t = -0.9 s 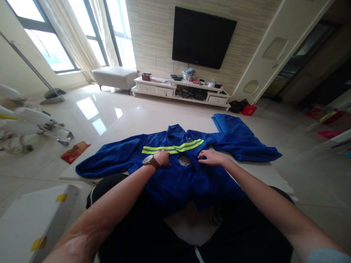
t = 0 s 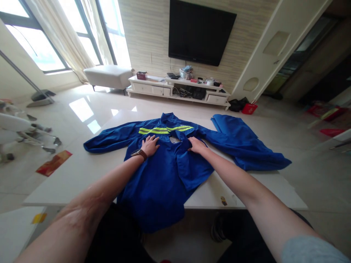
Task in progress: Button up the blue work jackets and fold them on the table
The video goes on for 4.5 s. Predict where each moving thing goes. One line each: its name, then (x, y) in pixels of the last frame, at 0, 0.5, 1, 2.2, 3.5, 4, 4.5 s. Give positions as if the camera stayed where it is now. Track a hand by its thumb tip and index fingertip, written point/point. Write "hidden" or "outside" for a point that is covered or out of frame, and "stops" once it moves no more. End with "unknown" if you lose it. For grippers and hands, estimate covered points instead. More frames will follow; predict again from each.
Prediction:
blue work jacket with yellow stripes: (170, 157) (173, 156) (177, 149) stops
left hand: (160, 146)/(159, 138) (160, 182)/(161, 158) (162, 161)/(165, 145) (157, 176)/(163, 157) stops
right hand: (189, 152)/(186, 140) (214, 186)/(208, 175) (210, 185)/(202, 170) (209, 187)/(201, 173) (208, 182)/(201, 173) stops

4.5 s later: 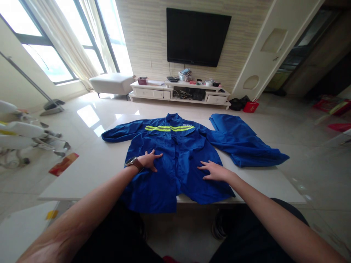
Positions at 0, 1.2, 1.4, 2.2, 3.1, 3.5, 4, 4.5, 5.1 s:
left hand: (156, 173)/(161, 154) (170, 203)/(175, 195) (170, 198)/(175, 194) (177, 176)/(179, 176) (183, 182)/(187, 183) (181, 183)/(183, 184) (184, 183)/(183, 189) (183, 181)/(186, 184) (184, 181)/(188, 185)
right hand: (204, 179)/(197, 168) (188, 177)/(188, 178) (190, 172)/(192, 174) (190, 171)/(192, 172) (187, 179)/(189, 180) (187, 183)/(186, 183) (187, 181)/(185, 182) (189, 172)/(191, 173) (188, 178)/(187, 175)

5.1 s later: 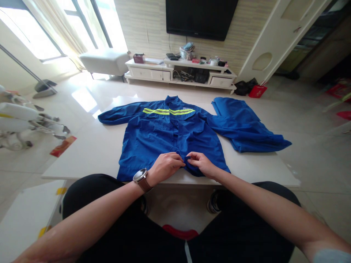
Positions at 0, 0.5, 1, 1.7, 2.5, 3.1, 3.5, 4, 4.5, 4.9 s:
left hand: (182, 164)/(186, 167) (182, 164)/(185, 168) (181, 165)/(184, 170) (179, 164)/(183, 168) (180, 165)/(181, 171) (182, 167)/(183, 171) (184, 170)/(186, 175) (177, 184)/(178, 181) (164, 182)/(165, 178) (179, 168)/(178, 167)
right hand: (186, 161)/(186, 159) (186, 163)/(185, 163) (185, 164)/(186, 165) (183, 166)/(186, 165) (184, 166)/(185, 167) (184, 166)/(187, 167) (187, 170)/(189, 169) (189, 172)/(184, 170) (190, 173)/(191, 174) (189, 166)/(182, 162)

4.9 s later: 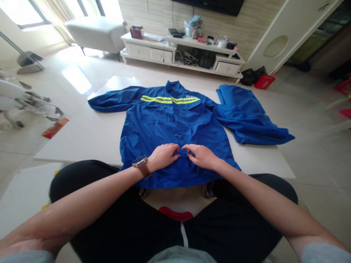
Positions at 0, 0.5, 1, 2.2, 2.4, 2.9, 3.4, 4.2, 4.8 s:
left hand: (179, 157)/(178, 156) (179, 157)/(178, 157) (181, 152)/(182, 152) (186, 150)/(182, 152) (185, 149)/(181, 152) (184, 148)/(179, 146) (183, 151)/(181, 147) (180, 152)/(180, 144) (183, 148)/(182, 149)

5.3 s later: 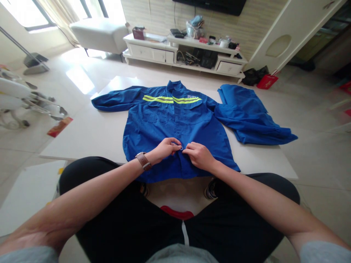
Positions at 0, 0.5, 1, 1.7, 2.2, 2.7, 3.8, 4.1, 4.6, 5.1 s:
left hand: (183, 147)/(181, 146) (172, 164)/(174, 163) (177, 156)/(180, 156) (180, 145)/(179, 143) (180, 142)/(181, 142) (180, 143)/(182, 142) (182, 141)/(180, 141) (184, 144)/(180, 141) stops
right hand: (188, 153)/(182, 155) (193, 164)/(191, 168) (184, 160)/(182, 158) (187, 147)/(189, 143) (184, 143)/(187, 141) (182, 146)/(184, 142) (184, 145)/(181, 144) stops

